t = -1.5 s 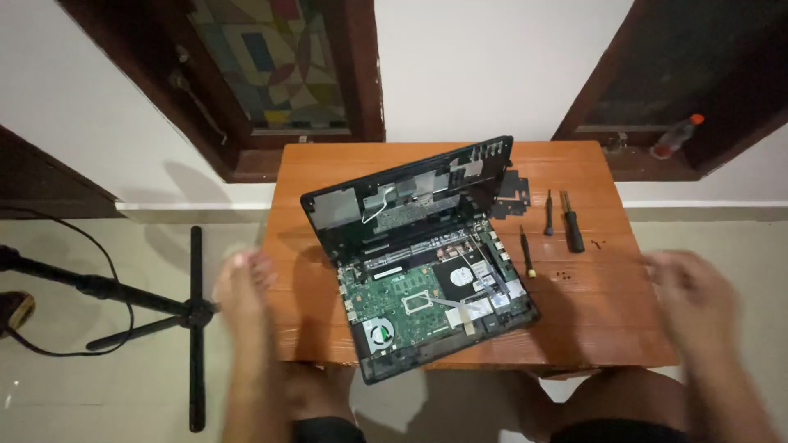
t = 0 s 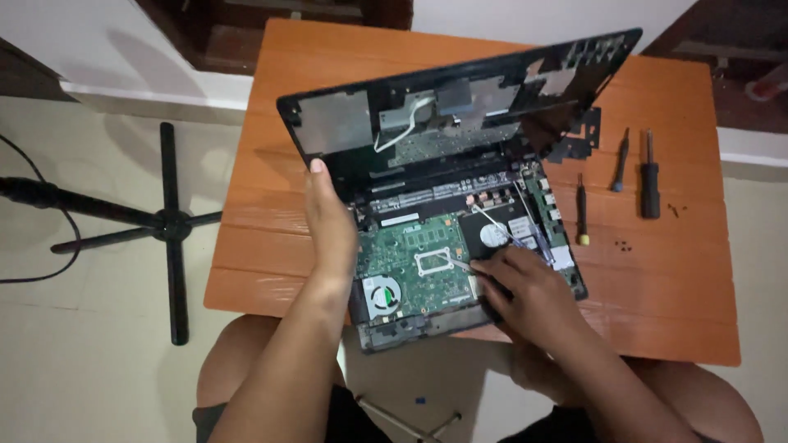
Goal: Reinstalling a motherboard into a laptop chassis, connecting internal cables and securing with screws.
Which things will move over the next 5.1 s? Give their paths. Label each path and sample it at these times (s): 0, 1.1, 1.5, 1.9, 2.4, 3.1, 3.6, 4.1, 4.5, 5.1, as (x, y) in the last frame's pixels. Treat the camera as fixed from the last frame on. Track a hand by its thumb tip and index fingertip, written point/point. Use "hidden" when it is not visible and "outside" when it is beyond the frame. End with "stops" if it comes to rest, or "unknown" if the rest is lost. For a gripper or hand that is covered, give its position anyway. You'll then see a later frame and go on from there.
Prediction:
screwdriver with clear purple handle: (502, 231) (502, 231) (502, 231) (502, 231) (502, 231) (504, 233) (522, 219) (502, 214) (510, 213) (515, 218)
left hand: (314, 149)/(320, 148) (312, 154)/(323, 152) (311, 154)/(325, 151) (315, 158)/(332, 153) (315, 160)/(328, 151) (306, 155)/(319, 152) (313, 159)/(323, 155) (316, 157)/(314, 163) (356, 189)/(310, 157) (460, 240)/(453, 229)
right hand: (478, 279)/(476, 267) (481, 279)/(474, 267) (482, 280)/(477, 270) (486, 281)/(478, 269) (485, 280)/(478, 269) (513, 249)/(522, 234) (514, 234)/(517, 222) (499, 226)/(502, 216) (520, 218)/(510, 218) (509, 225)/(498, 223)

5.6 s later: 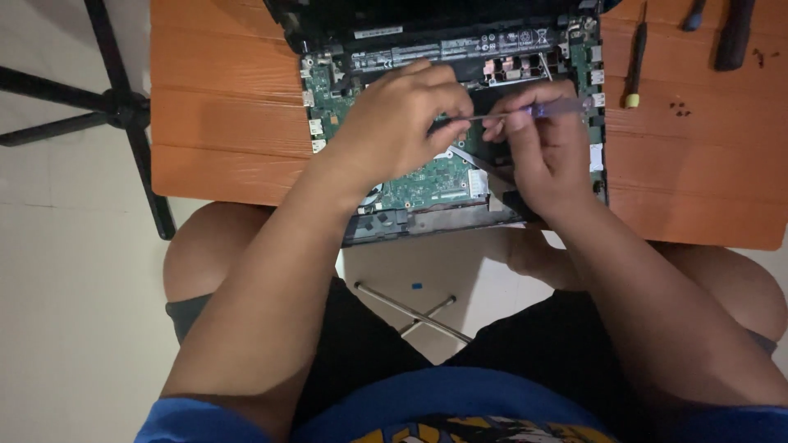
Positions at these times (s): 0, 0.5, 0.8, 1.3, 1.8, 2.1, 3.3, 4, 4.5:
screwdriver with clear purple handle: (520, 113) (526, 115) (527, 116) (548, 100) (534, 105) (533, 111) (581, 95) (582, 92) (525, 105)
left hand: (463, 128)/(463, 119) (462, 128)/(461, 114) (454, 119)/(457, 110) (440, 107)/(446, 102) (437, 109)/(447, 91) (443, 124)/(451, 91) (487, 166)/(484, 100) (484, 160)/(486, 113) (426, 99)/(432, 87)
right hand: (513, 112)/(513, 106) (490, 119)/(484, 111) (495, 116)/(479, 105) (509, 102)/(492, 107) (500, 106)/(490, 98) (504, 104)/(493, 91) (560, 89)/(542, 84) (559, 87)/(542, 82) (493, 116)/(500, 98)

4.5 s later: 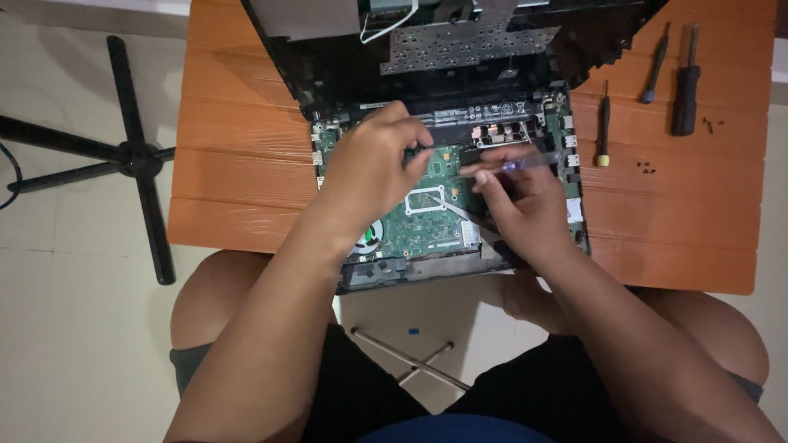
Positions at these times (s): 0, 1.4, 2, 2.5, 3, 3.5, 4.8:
screwdriver with clear purple handle: (507, 166) (495, 187) (495, 186) (494, 186) (494, 184) (506, 172) (497, 127)
metal tweezers: (469, 217) (469, 217) (469, 217) (469, 217) (469, 217) (469, 217) (454, 205)
left hand: (421, 159)/(426, 150) (438, 184)/(440, 183) (438, 196)/(438, 191) (442, 195)/(437, 192) (441, 191)/(438, 188) (439, 158)/(438, 159) (439, 116)/(443, 113)
right hand: (480, 174)/(486, 159) (463, 191)/(463, 183) (466, 191)/(466, 183) (465, 191)/(466, 182) (476, 185)/(471, 180) (507, 171)/(482, 161) (451, 205)/(450, 199)

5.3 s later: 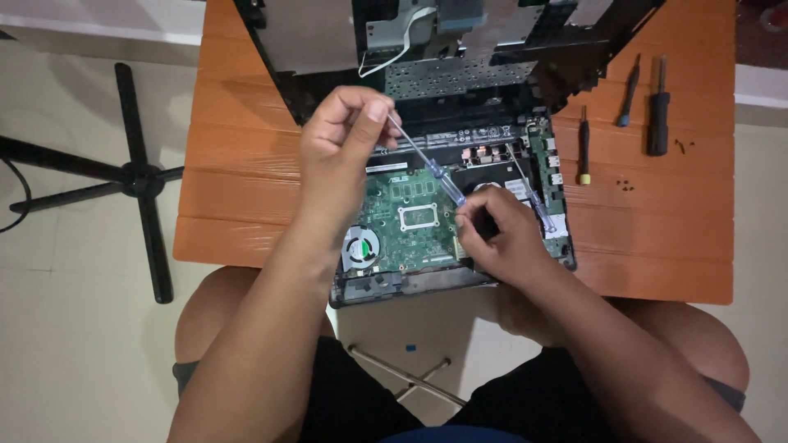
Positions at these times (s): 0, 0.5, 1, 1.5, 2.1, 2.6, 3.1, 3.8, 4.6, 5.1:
screwdriver with clear purple handle: (431, 164) (458, 195) (458, 196) (438, 199) (440, 199) (456, 191) (471, 177) (508, 178) (489, 199) (492, 212)
metal tweezers: (474, 221) (523, 195) (624, 121) (607, 132) (593, 141) stops
left hand: (379, 103)/(389, 104) (426, 139)/(435, 143) (430, 145)/(435, 149) (406, 148)/(410, 150) (406, 148)/(413, 151) (412, 147)/(419, 149) (414, 148)/(421, 148) (444, 158)/(448, 155) (423, 171)/(408, 197) (416, 199)/(414, 198)
right hand: (460, 218)/(461, 215) (526, 196)/(530, 184) (618, 146)/(637, 134) (652, 143)/(650, 122) (588, 158)/(585, 148) (588, 141)/(584, 125) (501, 187)/(499, 175) (514, 182)/(509, 169) (480, 196)/(468, 207) (480, 208)/(466, 216)

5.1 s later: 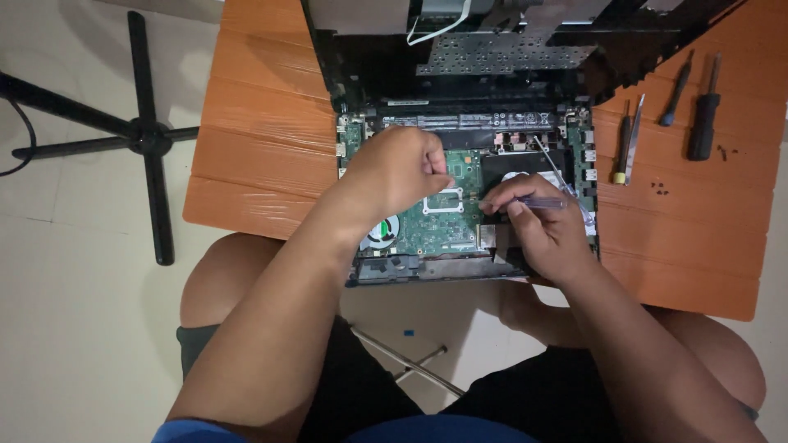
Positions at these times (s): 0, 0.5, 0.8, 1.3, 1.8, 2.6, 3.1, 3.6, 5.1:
screwdriver with clear purple handle: (523, 203) (521, 203) (532, 182) (514, 194) (515, 196) (526, 186) (535, 178) (541, 171) (538, 172)
left hand: (443, 182)/(441, 181) (437, 174)/(442, 174) (434, 172)/(445, 143) (436, 151)/(441, 130) (422, 153)/(428, 136) (424, 158)/(434, 144) (541, 371)/(533, 359) (524, 316)/(520, 319) (484, 252)/(487, 231)
right hand: (511, 198)/(494, 205) (508, 197)/(491, 197) (530, 179)/(513, 172) (503, 192)/(488, 180) (501, 197)/(485, 186) (514, 186)/(499, 184) (543, 175)/(520, 180) (557, 170)/(533, 169) (560, 168)/(527, 160)

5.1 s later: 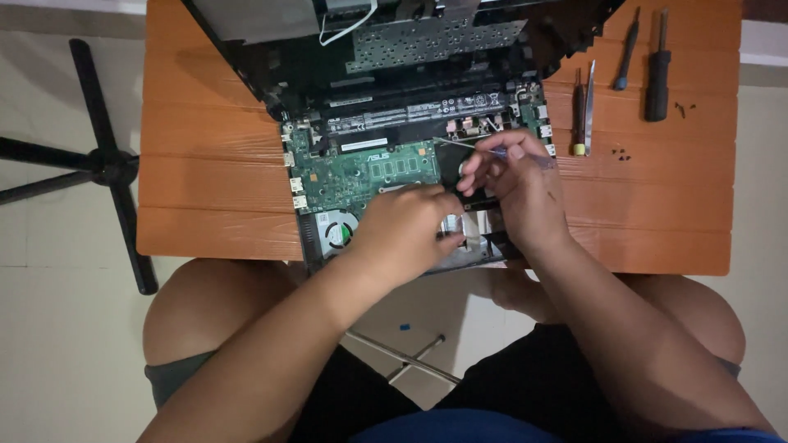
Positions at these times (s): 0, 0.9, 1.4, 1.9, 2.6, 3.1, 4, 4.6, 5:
screwdriver with clear purple handle: (495, 153) (508, 153) (507, 177) (515, 173) (505, 167) (497, 164) (479, 160) (498, 155) (498, 144)
left hand: (453, 241)/(453, 219) (457, 251)/(460, 211) (432, 257)/(420, 228) (426, 218)/(407, 201) (277, 81)/(126, 35) (228, 45)/(239, 43) (228, 50)/(268, 48) (230, 52)/(274, 61) (227, 46)/(273, 45)
right hand: (515, 146)/(483, 142) (546, 134)/(512, 141) (527, 143)/(492, 184) (534, 136)/(498, 180) (525, 135)/(502, 163) (508, 143)/(491, 161) (476, 165)/(476, 160) (496, 164)/(489, 151) (489, 167)/(484, 143)

